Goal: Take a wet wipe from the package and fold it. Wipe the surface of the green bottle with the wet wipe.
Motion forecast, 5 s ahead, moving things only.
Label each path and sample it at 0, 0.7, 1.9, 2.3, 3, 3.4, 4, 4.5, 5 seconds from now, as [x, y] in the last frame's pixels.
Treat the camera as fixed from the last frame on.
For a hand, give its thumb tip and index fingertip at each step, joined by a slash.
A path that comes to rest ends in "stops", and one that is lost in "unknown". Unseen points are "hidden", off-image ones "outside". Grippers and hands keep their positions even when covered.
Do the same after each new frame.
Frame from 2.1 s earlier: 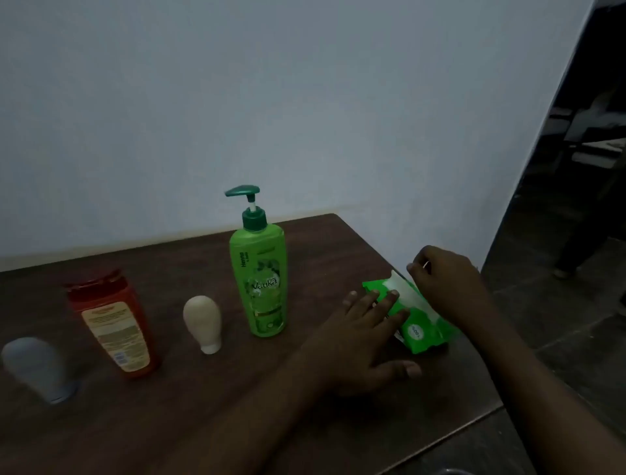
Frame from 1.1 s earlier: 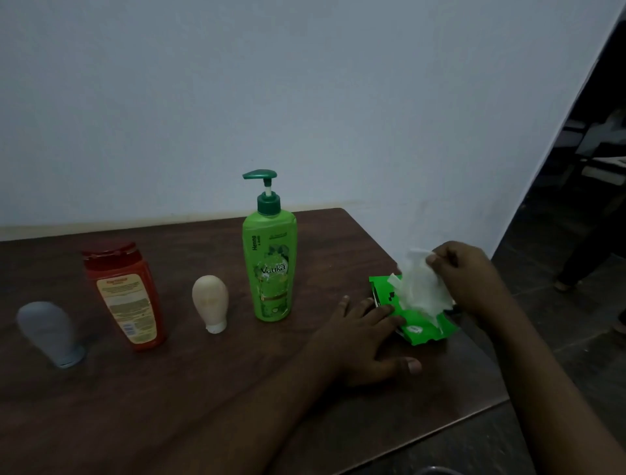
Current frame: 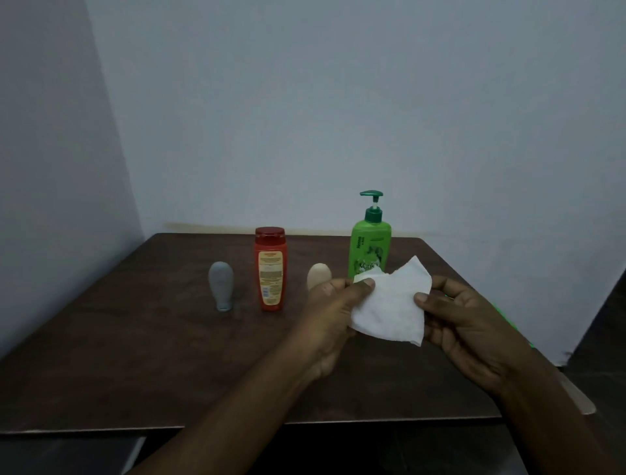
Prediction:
white wet wipe: [391, 304] [366, 317] [405, 328] [413, 327] [341, 278] [317, 303] [305, 302] [287, 297] [301, 308]
green pump bottle: [370, 250] [370, 250] [365, 262] [344, 290] [316, 316] [310, 316] [321, 317] [324, 319] [317, 322]
left hand: [367, 285]/[375, 286] [345, 303]/[346, 282] [381, 221]/[371, 215] [334, 242]/[328, 239] [269, 301]/[270, 295] [270, 306]/[268, 298] [272, 308]/[274, 295] [275, 305]/[276, 292] [268, 323]/[264, 305]
right hand: [417, 297]/[407, 285] [423, 289]/[397, 269] [412, 331]/[405, 316] [422, 327]/[423, 315] [355, 297]/[347, 266] [330, 315]/[318, 288] [322, 327]/[315, 288] [299, 322]/[291, 283] [311, 335]/[301, 293]

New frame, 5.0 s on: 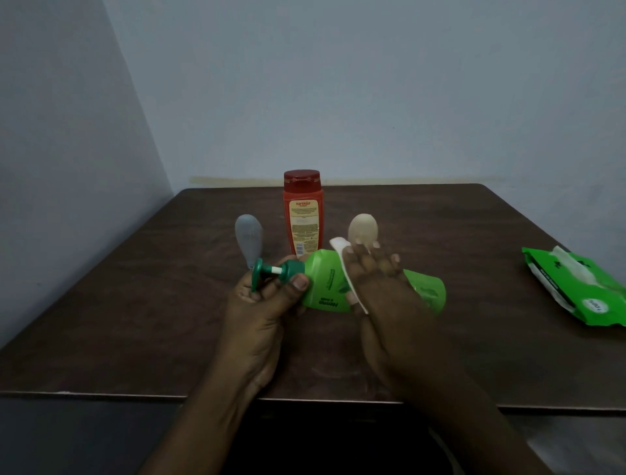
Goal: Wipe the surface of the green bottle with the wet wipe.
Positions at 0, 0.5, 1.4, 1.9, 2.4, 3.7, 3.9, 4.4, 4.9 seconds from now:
white wet wipe: [345, 268] [318, 270] [369, 266] [367, 273] [414, 278] [324, 276] [325, 272] [329, 271] [332, 272]
left hand: [304, 287]/[299, 265] [297, 296]/[291, 277] [316, 307]/[306, 276] [316, 303]/[303, 272] [311, 303]/[305, 279] [306, 302]/[301, 277] stops
right hand: [357, 301]/[344, 249] [335, 305]/[322, 254] [385, 310]/[378, 254] [354, 330]/[350, 272] [409, 295]/[411, 259] [323, 282]/[314, 245] [336, 295]/[322, 252] [341, 301]/[324, 256] [343, 300]/[327, 255]

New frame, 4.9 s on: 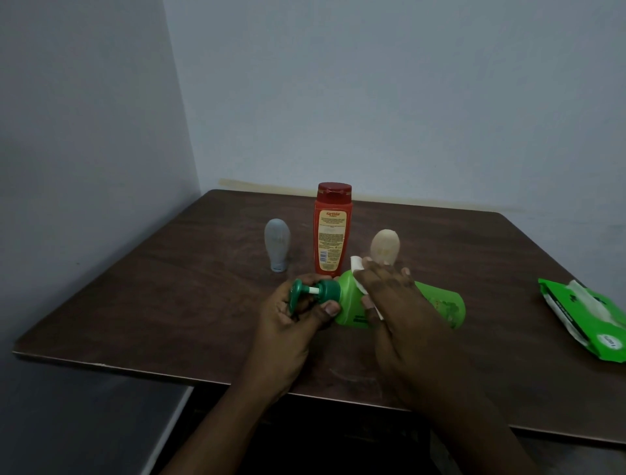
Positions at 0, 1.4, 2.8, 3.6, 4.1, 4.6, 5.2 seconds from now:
white wet wipe: [360, 279] [358, 303] [338, 285] [429, 312] [334, 303] [407, 297] [394, 248]
green pump bottle: [393, 302] [384, 296] [384, 298] [370, 300] [369, 303] [373, 276] [377, 257]
left hand: [331, 306]/[327, 283] [324, 295]/[327, 284] [319, 292]/[320, 276] [312, 292]/[313, 288] [303, 292]/[310, 283] [326, 237]/[337, 222] [358, 218]/[371, 199]
right hand: [369, 306]/[357, 263] [345, 359]/[347, 305] [332, 326]/[338, 274] [419, 333]/[436, 291] [325, 355]/[330, 299] [400, 323]/[412, 275] [391, 273]/[401, 220]

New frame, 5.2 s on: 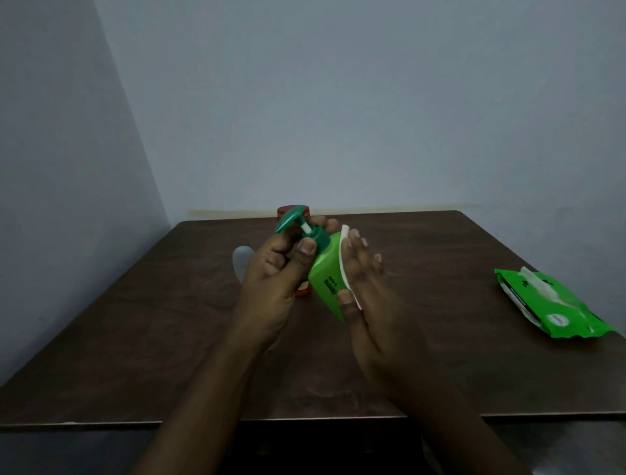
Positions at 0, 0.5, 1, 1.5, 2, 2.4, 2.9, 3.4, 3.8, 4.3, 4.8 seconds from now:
white wet wipe: [345, 264] [352, 295] [370, 328] [331, 331] [391, 317] [393, 316] [334, 307] [389, 315] [304, 331] [399, 311] [303, 331]
green pump bottle: [333, 274] [334, 283] [304, 323] [344, 340] [334, 331] [342, 341] [355, 343] [345, 342] [352, 339] [342, 341] [349, 337]
left hand: [309, 241]/[321, 221] [305, 219]/[314, 211] [230, 320]/[217, 288] [278, 365]/[264, 305] [279, 344]/[269, 324] [283, 340]/[277, 345] [288, 372]/[283, 344] [290, 373]/[281, 340] [284, 371]/[279, 337] [287, 374]/[281, 338] [291, 370]/[284, 340]
right hand: [346, 288]/[349, 237] [355, 323]/[350, 276] [373, 351]/[370, 309] [321, 387]/[314, 330] [392, 334]/[385, 294] [394, 329]/[387, 296] [317, 347]/[318, 309] [388, 331]/[388, 301] [297, 368]/[295, 321] [393, 328]/[394, 301] [296, 374]/[293, 326]

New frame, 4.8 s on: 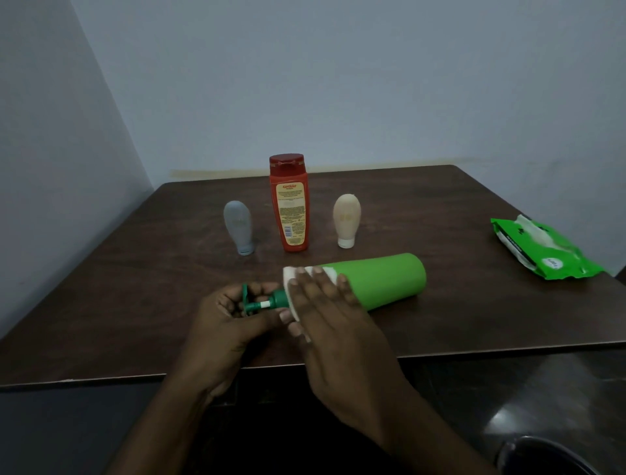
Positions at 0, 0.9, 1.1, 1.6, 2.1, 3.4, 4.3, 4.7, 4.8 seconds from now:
white wet wipe: [303, 280] [378, 263] [396, 260] [394, 276] [318, 296] [318, 297] [315, 303] [299, 270] [332, 262]
left hand: [293, 318]/[283, 291] [288, 307]/[282, 293] [281, 306]/[282, 292] [281, 304]/[282, 292] [280, 301]/[278, 294] [288, 314]/[281, 295] [288, 318]/[282, 294] stops
right hand: [298, 322]/[293, 276] [383, 304]/[386, 259] [382, 310]/[389, 261] [387, 322]/[394, 276] [321, 353]/[316, 299] [311, 351]/[303, 308] [310, 352]/[301, 307] [311, 283]/[303, 262] [340, 275]/[330, 256]

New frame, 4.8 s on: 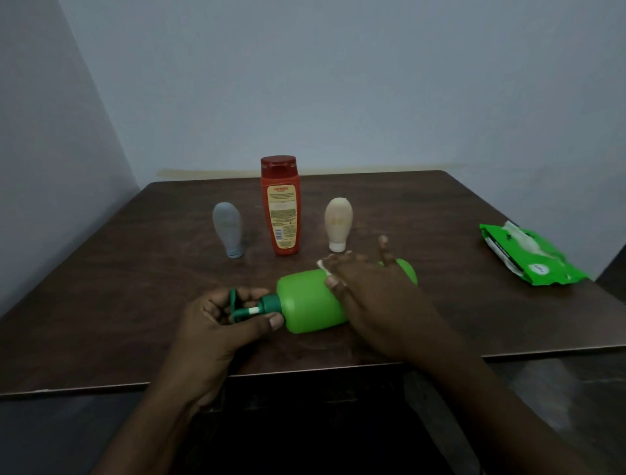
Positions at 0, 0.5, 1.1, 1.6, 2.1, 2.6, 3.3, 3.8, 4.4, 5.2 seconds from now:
white wet wipe: [324, 266] [384, 261] [395, 284] [327, 283] [328, 267] [365, 263] [289, 286] [288, 285] [384, 262] [386, 269]
left hand: [282, 327]/[267, 295] [282, 330]/[267, 296] [277, 330]/[276, 301] [283, 335]/[271, 302] [279, 339]/[262, 310] [277, 334]/[269, 305] [272, 319]/[272, 296] [277, 320]/[271, 297] [274, 325]/[267, 292] [265, 303]/[248, 264]
right hand: [332, 280]/[322, 260] [391, 279]/[379, 254] [392, 322]/[388, 277] [329, 322]/[319, 273] [318, 294]/[318, 265] [376, 273]/[369, 261] [278, 328]/[273, 288] [272, 321]/[270, 282] [389, 267]/[385, 256] [381, 301]/[383, 260]

